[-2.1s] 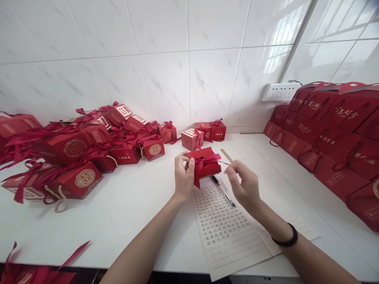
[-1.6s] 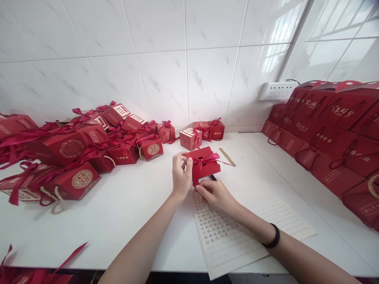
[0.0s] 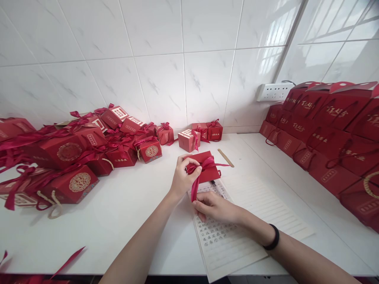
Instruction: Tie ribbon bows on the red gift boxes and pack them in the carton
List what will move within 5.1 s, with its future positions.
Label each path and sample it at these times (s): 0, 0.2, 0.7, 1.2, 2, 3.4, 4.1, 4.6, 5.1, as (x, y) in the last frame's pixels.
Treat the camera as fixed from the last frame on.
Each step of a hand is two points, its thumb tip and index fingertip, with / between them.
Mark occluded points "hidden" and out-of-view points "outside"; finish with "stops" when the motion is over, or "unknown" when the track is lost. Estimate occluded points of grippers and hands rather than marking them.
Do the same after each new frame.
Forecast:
left hand: (198, 167)/(199, 166) (198, 167)/(199, 166) (200, 168)/(199, 167) (199, 167)/(198, 166) (206, 169)/(200, 172) (198, 164)/(196, 170) (196, 162)/(193, 167) (192, 159)/(190, 164) (198, 165)/(199, 166)
right hand: (193, 204)/(202, 217) (193, 207)/(202, 221) (226, 153)/(225, 164) (216, 173)/(225, 180) (216, 165)/(222, 168) (218, 160)/(221, 167) (204, 182)/(195, 182) (203, 184)/(198, 187) (202, 184)/(198, 189)

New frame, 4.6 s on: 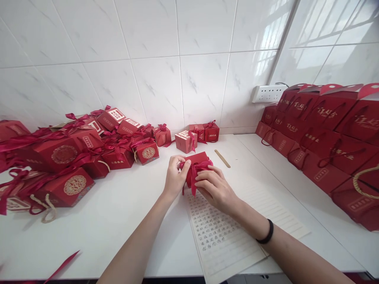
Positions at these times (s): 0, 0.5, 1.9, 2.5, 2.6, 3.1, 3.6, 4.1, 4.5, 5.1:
left hand: (188, 161)/(186, 165) (195, 167)/(195, 167) (195, 166)/(195, 166) (196, 166)/(191, 166) (193, 163)/(187, 166) (186, 160)/(184, 167) (186, 160)/(184, 167) (184, 159)/(182, 163) (196, 167)/(197, 166) (197, 171)/(198, 169)
right hand: (199, 185)/(194, 188) (198, 185)/(194, 190) (210, 178)/(223, 183) (202, 161)/(211, 168) (200, 162)/(209, 168) (205, 161)/(214, 168) (199, 179)/(203, 167) (194, 188)/(190, 190) (195, 191)/(191, 192) (196, 194)/(190, 195)

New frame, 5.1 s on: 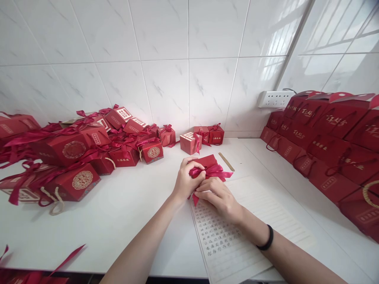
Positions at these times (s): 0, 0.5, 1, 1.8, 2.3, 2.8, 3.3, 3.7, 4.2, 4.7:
left hand: (202, 172)/(204, 171) (203, 171)/(203, 171) (203, 171)/(204, 170) (204, 171)/(204, 170) (207, 173)/(207, 172) (208, 174)/(208, 173) (204, 171)/(194, 163) (193, 167)/(193, 169) (190, 165)/(191, 168) (188, 164)/(191, 167)
right hand: (201, 195)/(195, 195) (200, 200)/(195, 204) (203, 204)/(204, 208) (222, 180)/(233, 192) (218, 165)/(226, 180) (213, 170)/(222, 178) (212, 168)/(217, 172) (212, 169)/(216, 172) (213, 168)/(217, 174) (216, 165)/(222, 173)

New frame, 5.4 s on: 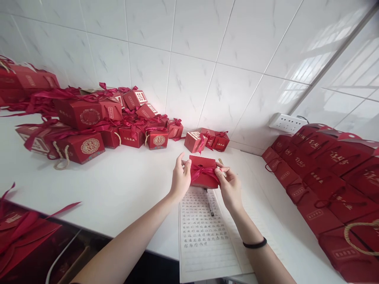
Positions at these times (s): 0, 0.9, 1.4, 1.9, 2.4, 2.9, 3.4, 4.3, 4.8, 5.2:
left hand: (189, 159)/(189, 156) (198, 166)/(191, 156) (202, 170)/(193, 155) (203, 171)/(192, 159) (203, 171)/(191, 159) (203, 171)/(192, 160) (204, 172)/(193, 160) (203, 171)/(190, 160) (205, 173)/(192, 160) (206, 174)/(192, 160)
right hand: (217, 167)/(218, 175) (210, 176)/(215, 165) (211, 178)/(215, 168) (212, 180)/(221, 188) (211, 187)/(223, 194) (212, 190)/(223, 195) (216, 195)/(230, 195) (183, 190)/(188, 202) (185, 203)/(191, 212) (185, 212)/(191, 221)

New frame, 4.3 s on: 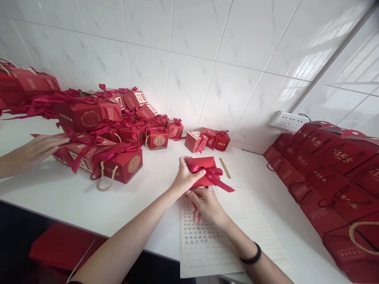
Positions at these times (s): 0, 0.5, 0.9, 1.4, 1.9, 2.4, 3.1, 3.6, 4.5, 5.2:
red gift box with ribbon bow: (203, 172) (204, 173) (205, 174) (206, 174) (205, 172) (205, 173) (207, 173) (214, 170) (224, 208) (225, 193)
left hand: (204, 171)/(191, 160) (206, 173)/(193, 160) (206, 174)/(193, 160) (208, 173)/(196, 161) (204, 169)/(192, 157) (195, 165)/(194, 169) (193, 166)/(192, 169) (203, 173)/(201, 176) (226, 241)/(214, 170) (224, 216)/(206, 147)
right hand: (184, 191)/(189, 203) (186, 204)/(192, 213) (186, 212)/(193, 221) (220, 167)/(223, 174) (213, 169)/(216, 176) (216, 167)/(219, 176) (220, 170)/(222, 170) (210, 182)/(231, 153) (234, 235)/(224, 161) (261, 228)/(221, 162)

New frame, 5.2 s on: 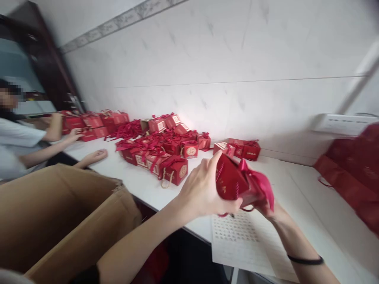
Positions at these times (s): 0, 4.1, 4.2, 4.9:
black and clear pen: hidden (277, 231) (270, 232) (279, 239)
right hand: (264, 206)/(240, 164) (278, 217)/(270, 228) (273, 218)/(254, 217) (241, 218)/(248, 236)

